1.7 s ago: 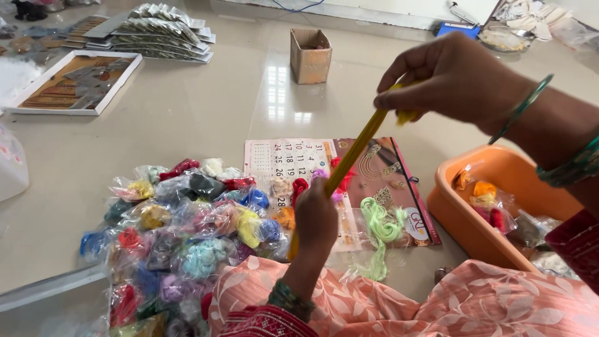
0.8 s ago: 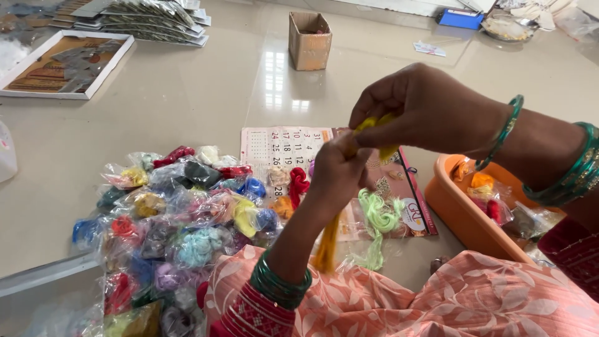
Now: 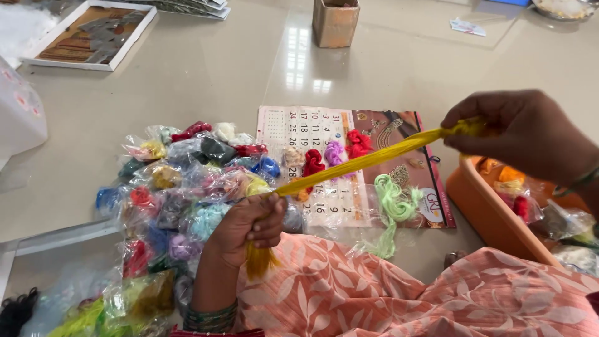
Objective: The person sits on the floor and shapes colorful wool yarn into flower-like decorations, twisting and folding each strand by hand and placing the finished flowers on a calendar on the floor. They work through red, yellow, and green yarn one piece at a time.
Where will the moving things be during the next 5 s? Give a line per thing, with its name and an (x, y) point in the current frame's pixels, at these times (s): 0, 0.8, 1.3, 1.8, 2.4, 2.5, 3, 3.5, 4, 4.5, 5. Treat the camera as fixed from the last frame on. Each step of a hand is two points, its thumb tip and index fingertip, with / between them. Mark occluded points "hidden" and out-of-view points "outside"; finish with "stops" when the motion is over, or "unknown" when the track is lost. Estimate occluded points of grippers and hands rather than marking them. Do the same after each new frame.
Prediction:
yellow yarn skein: (360, 163) (396, 233) (409, 236) (413, 227) (418, 238) (413, 227) (410, 224) (423, 218) (407, 265) (409, 256) (413, 253)
left hand: (273, 199)/(278, 215) (373, 216)/(419, 258) (401, 188)/(466, 217) (427, 229)/(424, 229) (418, 226)/(430, 233) (413, 220)/(426, 229) (401, 201)/(392, 200) (362, 248)/(363, 258) (377, 207)/(406, 251) (435, 278)/(433, 272) (423, 250)/(420, 228)
right hand: (455, 143)/(447, 129) (439, 171)/(446, 164) (466, 230)/(426, 224) (453, 223)/(442, 221) (448, 230)/(428, 203) (465, 221)/(449, 192) (449, 228)/(449, 212) (503, 208)/(506, 193) (438, 275)/(425, 255) (435, 232)/(409, 224) (438, 232)/(414, 226)

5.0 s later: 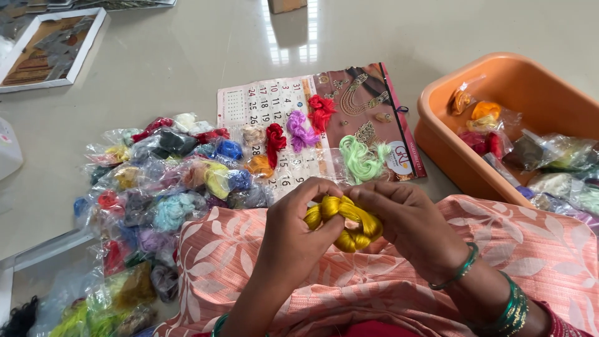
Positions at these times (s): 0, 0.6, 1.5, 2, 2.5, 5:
yellow yarn skein: (346, 223) (352, 222) (335, 191) (330, 122) stops
light green yarn skein: (362, 159) (362, 159) (362, 159) (362, 159) (355, 165) (389, 66)
left hand: (342, 219)/(338, 197) (326, 201)/(332, 212) (322, 175)/(328, 170) (310, 179)/(309, 174) (312, 183)/(314, 179) (323, 176)/(330, 176)
right hand: (360, 198)/(342, 196) (364, 204)/(351, 187) (336, 180)/(334, 168) (350, 120)/(346, 111) (376, 176)/(367, 160) unknown

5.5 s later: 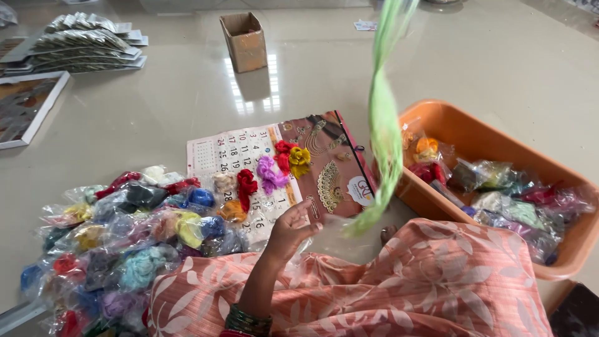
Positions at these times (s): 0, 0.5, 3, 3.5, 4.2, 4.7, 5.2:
light green yarn skein: (340, 123) (328, 144) (334, 104) (321, 171) (340, 153) (326, 172) (348, 297)
left hand: (321, 227)/(311, 201) (355, 184)/(318, 109) (285, 229)/(282, 220) (341, 66)/(343, 50) (358, 168)/(327, 90) (262, 201)/(272, 208) (300, 244)/(369, 273)

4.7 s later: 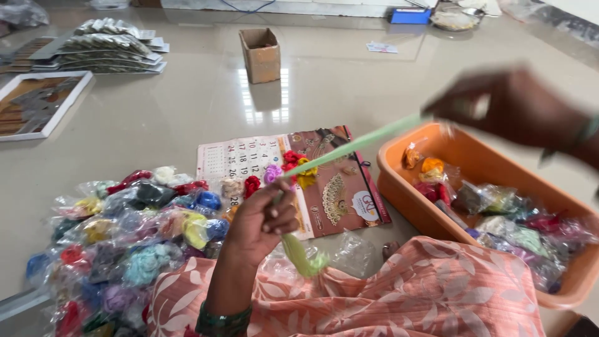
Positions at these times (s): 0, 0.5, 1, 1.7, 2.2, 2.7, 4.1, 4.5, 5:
light green yarn skein: (342, 152) (352, 231) (338, 233) (355, 222) (361, 212) (409, 201) (392, 229) (325, 312) (330, 264)
left hand: (277, 187)/(287, 194) (317, 211)/(376, 245) (311, 193)/(365, 222) (339, 212)/(345, 225) (335, 231)/(333, 213) (264, 251)/(266, 270) (242, 239)/(250, 253) (309, 235)/(329, 244) (310, 234)/(353, 256)
right hand: (448, 121)/(431, 111) (381, 168)/(374, 148) (355, 235)/(341, 247) (379, 243)/(356, 207) (460, 182)/(431, 168) (566, 159)/(554, 149) unknown

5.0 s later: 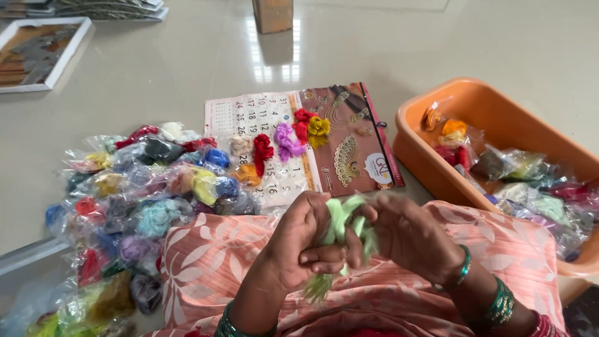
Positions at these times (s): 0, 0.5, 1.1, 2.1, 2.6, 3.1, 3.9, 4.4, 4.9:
light green yarn skein: (344, 225) (347, 208) (383, 229) (355, 223) (370, 203) (433, 176) (434, 195) (349, 258) (346, 238)
left hand: (325, 195)/(367, 218) (353, 211)/(357, 221) (362, 229)/(368, 233) (336, 206)/(350, 207) (326, 204)/(339, 201) (335, 216)/(334, 199) (286, 217)/(297, 226) (323, 200)/(377, 256) (343, 240)/(346, 234)
right hand: (377, 203)/(358, 223) (363, 212)/(354, 204) (394, 205)/(384, 195) (373, 243)/(360, 212) (428, 190)/(419, 182) (557, 131)/(553, 136) (576, 163)/(561, 154) (363, 213)/(352, 210) (374, 253)/(358, 246)

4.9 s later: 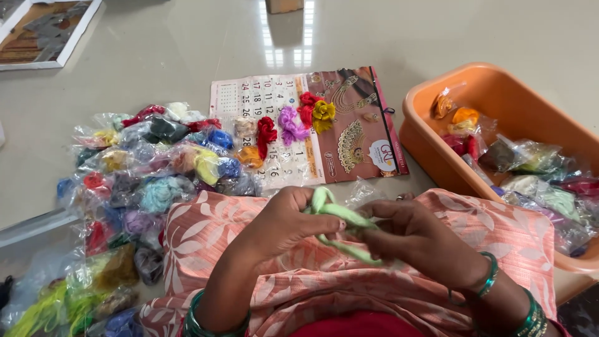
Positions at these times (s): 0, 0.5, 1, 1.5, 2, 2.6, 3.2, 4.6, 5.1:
light green yarn skein: (339, 220) (358, 228) (353, 209) (361, 195) (335, 145) (321, 164) (349, 138) (340, 122) (340, 122)
small clear plastic bag: hidden hidden hidden hidden (287, 160) (287, 160) (287, 160) (322, 142) (307, 144)
left hand: (336, 222)/(339, 216) (344, 215)/(354, 223) (338, 197)/(343, 205) (292, 205)/(293, 210) (317, 145)/(320, 141) (287, 149)/(282, 139) (270, 145)/(266, 141) (317, 148)/(315, 149) (305, 149)/(304, 152)
right hand: (366, 234)/(352, 228) (377, 206)/(360, 190) (386, 211)/(380, 177) (424, 168)/(413, 158) (350, 119)/(347, 111) (338, 162)/(342, 152) (359, 134)/(362, 123) (340, 133)/(337, 127) (316, 169)/(310, 156)

